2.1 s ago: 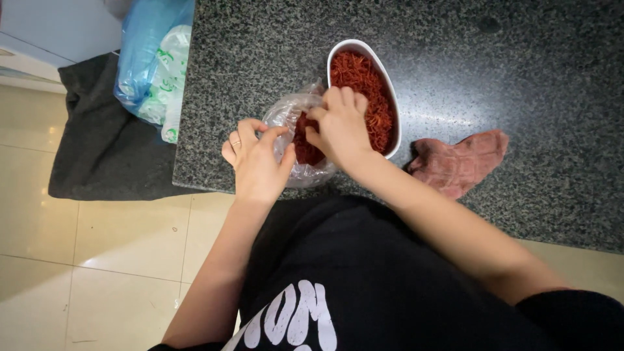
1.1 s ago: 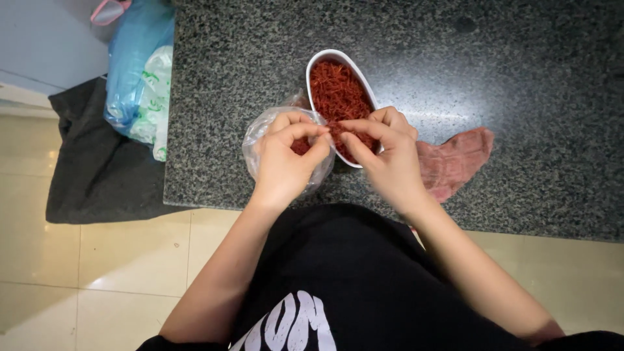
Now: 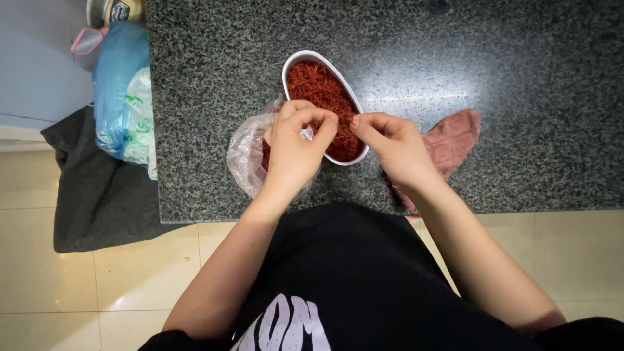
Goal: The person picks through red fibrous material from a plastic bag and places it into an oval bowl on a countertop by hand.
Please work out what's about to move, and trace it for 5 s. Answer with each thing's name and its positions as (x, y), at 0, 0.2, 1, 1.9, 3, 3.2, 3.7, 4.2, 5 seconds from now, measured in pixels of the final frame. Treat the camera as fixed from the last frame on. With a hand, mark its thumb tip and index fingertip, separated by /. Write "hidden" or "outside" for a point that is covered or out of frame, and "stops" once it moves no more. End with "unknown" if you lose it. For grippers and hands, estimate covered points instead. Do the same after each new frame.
right hand: (357, 124)/(349, 122) (363, 119)/(354, 118) (357, 127)/(355, 123) (366, 115)/(359, 115) (367, 111)/(359, 110) (368, 111)/(359, 112) (360, 119)/(354, 114) (352, 127)/(357, 118) (363, 117)/(358, 117)

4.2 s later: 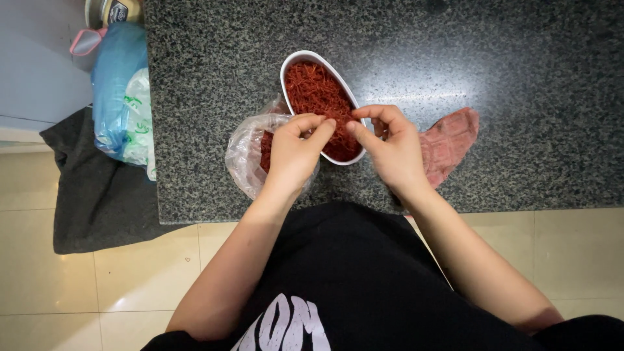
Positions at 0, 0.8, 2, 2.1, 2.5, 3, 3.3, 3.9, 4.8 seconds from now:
left hand: (331, 124)/(333, 123) (338, 131)/(332, 128) (319, 138)/(329, 116) (319, 140)/(327, 117) (269, 152)/(270, 130) (255, 166)/(256, 144) (257, 163)/(255, 150) (239, 152)/(236, 144) (250, 152)/(244, 128)
right hand: (351, 127)/(356, 118) (362, 117)/(357, 117) (355, 138)/(351, 116) (353, 137)/(351, 118) (349, 140)/(344, 118) (347, 142)/(340, 124) (312, 143)/(311, 133) (278, 147)/(270, 122) (272, 143)/(270, 126)

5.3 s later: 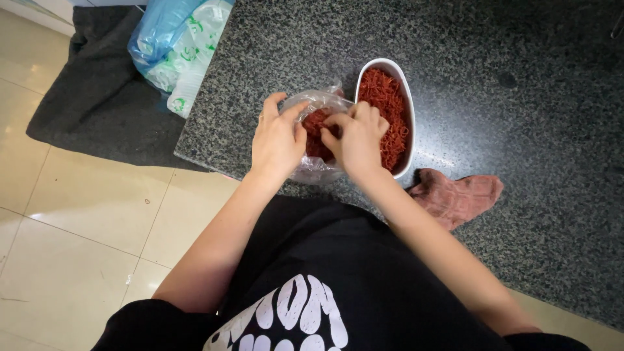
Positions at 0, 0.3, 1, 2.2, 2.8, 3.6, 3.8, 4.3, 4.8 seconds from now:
small piece of red fibrous material: hidden (327, 129) (333, 139) (337, 131) (336, 132) (376, 140) (382, 143) (381, 150) (381, 150)
left hand: (298, 127)/(303, 105) (312, 137)/(314, 113) (308, 129)/(305, 121) (331, 136)/(330, 133) (326, 131)/(325, 125) (371, 150)/(371, 140) (380, 152)/(378, 143) (379, 157)/(375, 151) (371, 158)/(370, 151)
right hand: (323, 135)/(328, 124) (331, 139)/(337, 129) (338, 149)/(344, 140) (345, 148)/(356, 119) (344, 148)/(345, 138) (382, 146)/(377, 142) (387, 147)/(382, 145) (385, 151)/(384, 150) (390, 153)/(391, 151)

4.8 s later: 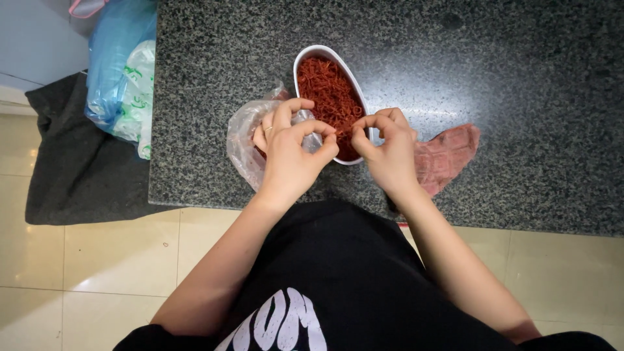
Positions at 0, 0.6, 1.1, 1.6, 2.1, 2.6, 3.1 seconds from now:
small piece of red fibrous material: (344, 132) (338, 132) (334, 128) (338, 129) (337, 126) (338, 128) (330, 125)
left hand: (333, 144)/(331, 138) (329, 146)/(326, 138) (328, 141)/(325, 130) (333, 140)/(329, 131) (328, 136)/(323, 130) stops
right hand: (357, 130)/(359, 128) (358, 126)/(361, 125) (350, 128)/(340, 126) (348, 129)/(340, 130) (350, 128)/(350, 129) (355, 132)/(361, 132) (345, 126)/(335, 126)

